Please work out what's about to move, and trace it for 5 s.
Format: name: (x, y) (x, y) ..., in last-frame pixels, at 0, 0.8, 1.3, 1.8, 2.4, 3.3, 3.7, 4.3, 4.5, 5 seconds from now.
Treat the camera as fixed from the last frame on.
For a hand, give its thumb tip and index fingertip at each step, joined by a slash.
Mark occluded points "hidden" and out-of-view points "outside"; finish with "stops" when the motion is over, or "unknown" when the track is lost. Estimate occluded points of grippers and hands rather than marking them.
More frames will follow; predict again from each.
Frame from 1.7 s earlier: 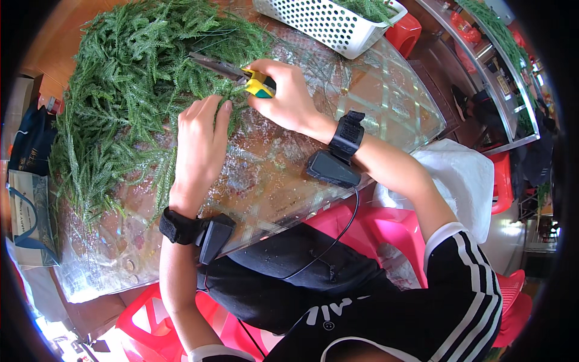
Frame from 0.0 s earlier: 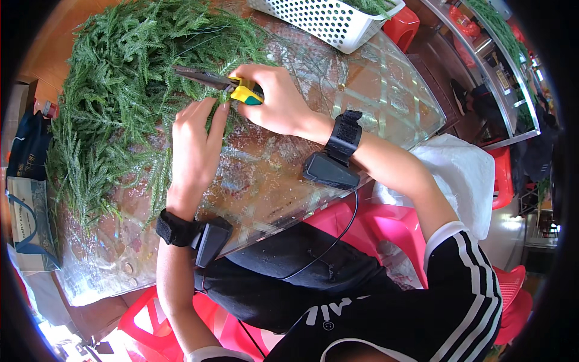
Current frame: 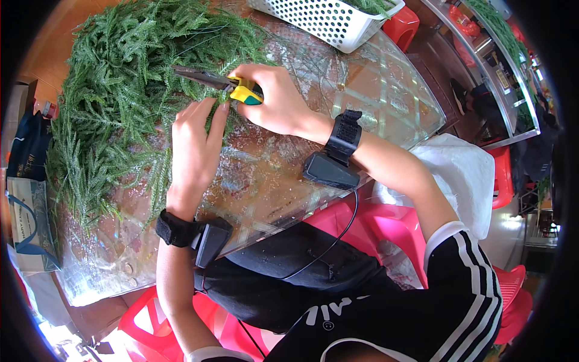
yellow and green handled pliers: (230, 85) (229, 89) (232, 82) (230, 84) (227, 93) (235, 92) (236, 79) (250, 60) (257, 53) (270, 45)
artificial pine sprig: (222, 98) (222, 104) (219, 97) (219, 98) (223, 107) (211, 98) (211, 91) stops
left hand: (223, 108)/(216, 106) (227, 109)/(218, 107) (218, 104)/(214, 106) (220, 105)/(215, 109) (230, 114)/(221, 117) (216, 106)/(209, 106) (212, 101)/(209, 106) (217, 102)/(211, 109) stops
right hand: (240, 104)/(236, 86) (239, 109)/(233, 86) (239, 101)/(235, 81) (239, 102)/(233, 80) (237, 111)/(234, 94) (240, 114)/(238, 96) (240, 98)/(238, 79) (250, 85)/(247, 65) (253, 78)/(250, 61) (257, 69)/(254, 55)

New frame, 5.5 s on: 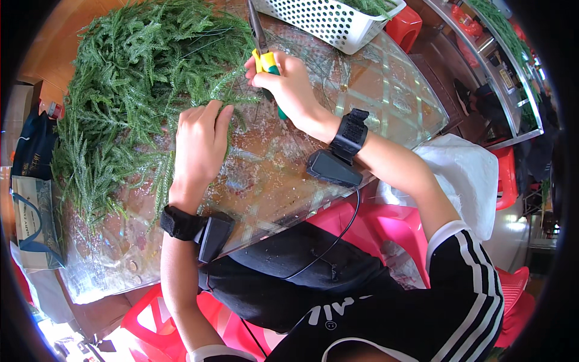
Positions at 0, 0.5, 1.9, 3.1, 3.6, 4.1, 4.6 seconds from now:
yellow and green handled pliers: (263, 52) (261, 56) (242, 75) (240, 77) (247, 75) stops
artificial pine sprig: (222, 98) (235, 106) hidden (225, 101) stops
thin green wire: hidden (245, 95) (229, 58) (226, 54) (234, 53) (237, 50) (239, 48)
left hand: (228, 111)/(220, 114) (246, 122)/(231, 123) unknown
right hand: (255, 79)/(250, 68) (249, 82)/(248, 74) (243, 98)/(245, 84) (244, 103)/(240, 88) (247, 94)/(248, 78) (249, 92)/(250, 78) (253, 91)/(248, 67)

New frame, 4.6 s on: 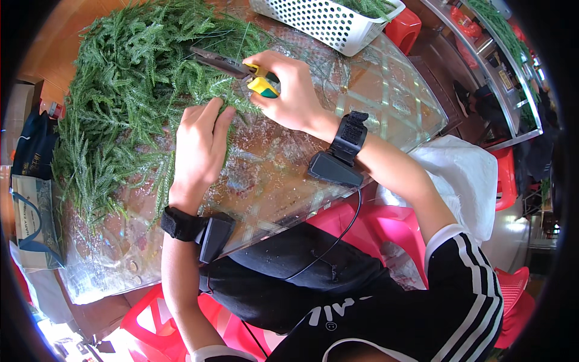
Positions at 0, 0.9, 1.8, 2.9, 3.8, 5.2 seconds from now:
yellow and green handled pliers: (248, 74) (239, 89) (243, 83) (228, 97) (236, 97) (250, 67)
artificial pine sprig: (223, 100) (222, 105) (221, 100) (216, 110) (217, 107) (210, 95)
thin green wire: (240, 51) (244, 53) (244, 47) (234, 54) (255, 58) hidden
left hand: (229, 111)/(221, 109) (223, 112)/(220, 101) (227, 109)/(217, 105) (215, 114)/(211, 112) (218, 110)/(214, 112) (215, 105)/(204, 120)
right hand: (254, 93)/(249, 69) (252, 98)/(241, 75) (251, 98)/(243, 77) (247, 109)/(239, 89) (259, 109)/(246, 89) (261, 86)/(266, 69)

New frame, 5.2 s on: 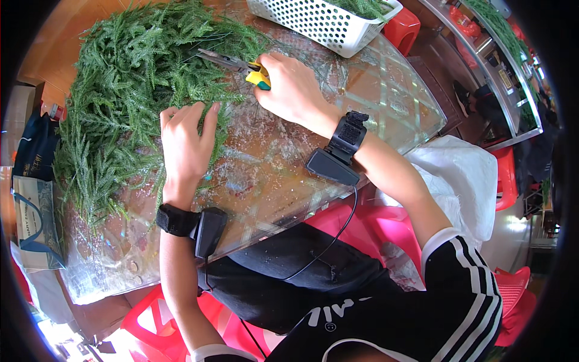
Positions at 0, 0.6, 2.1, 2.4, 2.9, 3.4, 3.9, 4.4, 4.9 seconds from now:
yellow and green handled pliers: (248, 69) (246, 72) (233, 92) (232, 92) (230, 102) stops
artificial pine sprig: (209, 98) (211, 100) (206, 102) (207, 103) (213, 114) (213, 116) stops
left hand: (214, 107)/(203, 122) (218, 112)/(208, 122) (211, 106)/(204, 120) (212, 109)/(204, 119) (220, 114)/(210, 121) (221, 115)/(211, 121) stops
right hand: (260, 88)/(264, 71) (257, 94)/(258, 80) (252, 106)/(246, 87) (251, 107)/(245, 87) (253, 113)/(246, 94) stops

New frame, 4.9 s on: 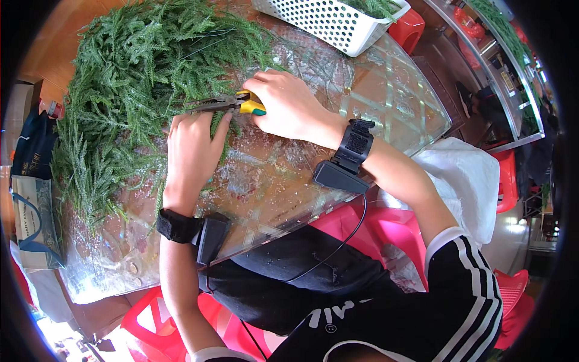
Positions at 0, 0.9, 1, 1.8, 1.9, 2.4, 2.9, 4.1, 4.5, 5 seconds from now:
yellow and green handled pliers: (235, 101) (240, 93) (240, 93) (235, 105) (233, 104) (253, 70) (250, 73) (240, 98) stops
artificial pine sprig: (218, 117) (222, 109) (223, 110) (237, 116) (235, 116) (221, 101) (200, 96) (222, 104) (227, 110) (230, 111)
left hand: (226, 116)/(211, 125) (231, 116)/(212, 129) (232, 117)/(212, 129) (250, 145)/(232, 146) (249, 142)/(232, 145) (230, 113)/(216, 124) (208, 103)/(198, 118) (228, 114)/(214, 128) (235, 125)/(218, 133) (238, 128)/(220, 134)
right hand: (260, 115)/(252, 94) (264, 106)/(257, 85) (264, 107)/(257, 86) (268, 123)/(252, 100) (268, 122)/(252, 99) (254, 97)/(255, 74) (254, 91)/(254, 69) (252, 102)/(251, 91) (252, 107)/(248, 96) (252, 110)/(248, 99)

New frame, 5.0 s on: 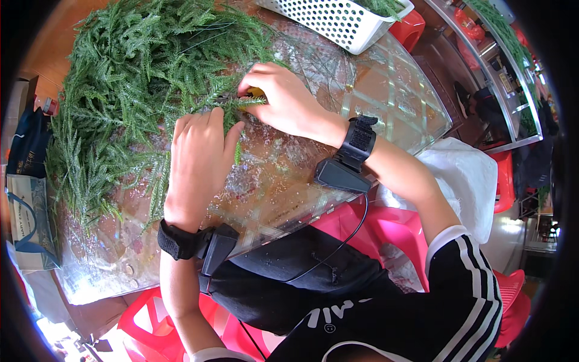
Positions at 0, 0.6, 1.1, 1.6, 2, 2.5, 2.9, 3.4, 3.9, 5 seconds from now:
artificial pine sprig: (229, 107) (229, 106) (229, 106) (244, 117) (241, 113) (229, 106) (229, 105) (232, 107) (234, 110) (235, 113)
left hand: (237, 124)/(218, 130) (238, 122)/(218, 128) (239, 122)/(219, 127) (251, 137)/(232, 137) (247, 129)/(232, 134) (232, 117)/(222, 127) (231, 116)/(221, 127) (233, 117)/(223, 128) (238, 120)/(226, 130) (239, 125)/(227, 130)
right hand: (252, 106)/(247, 95) (249, 108)/(246, 95) (247, 108)/(246, 94) (250, 105)/(248, 96) (247, 102)/(249, 91) (249, 109)/(245, 95) (248, 111)/(244, 94) (247, 114)/(243, 97) (249, 119)/(244, 101) (254, 125)/(245, 105)

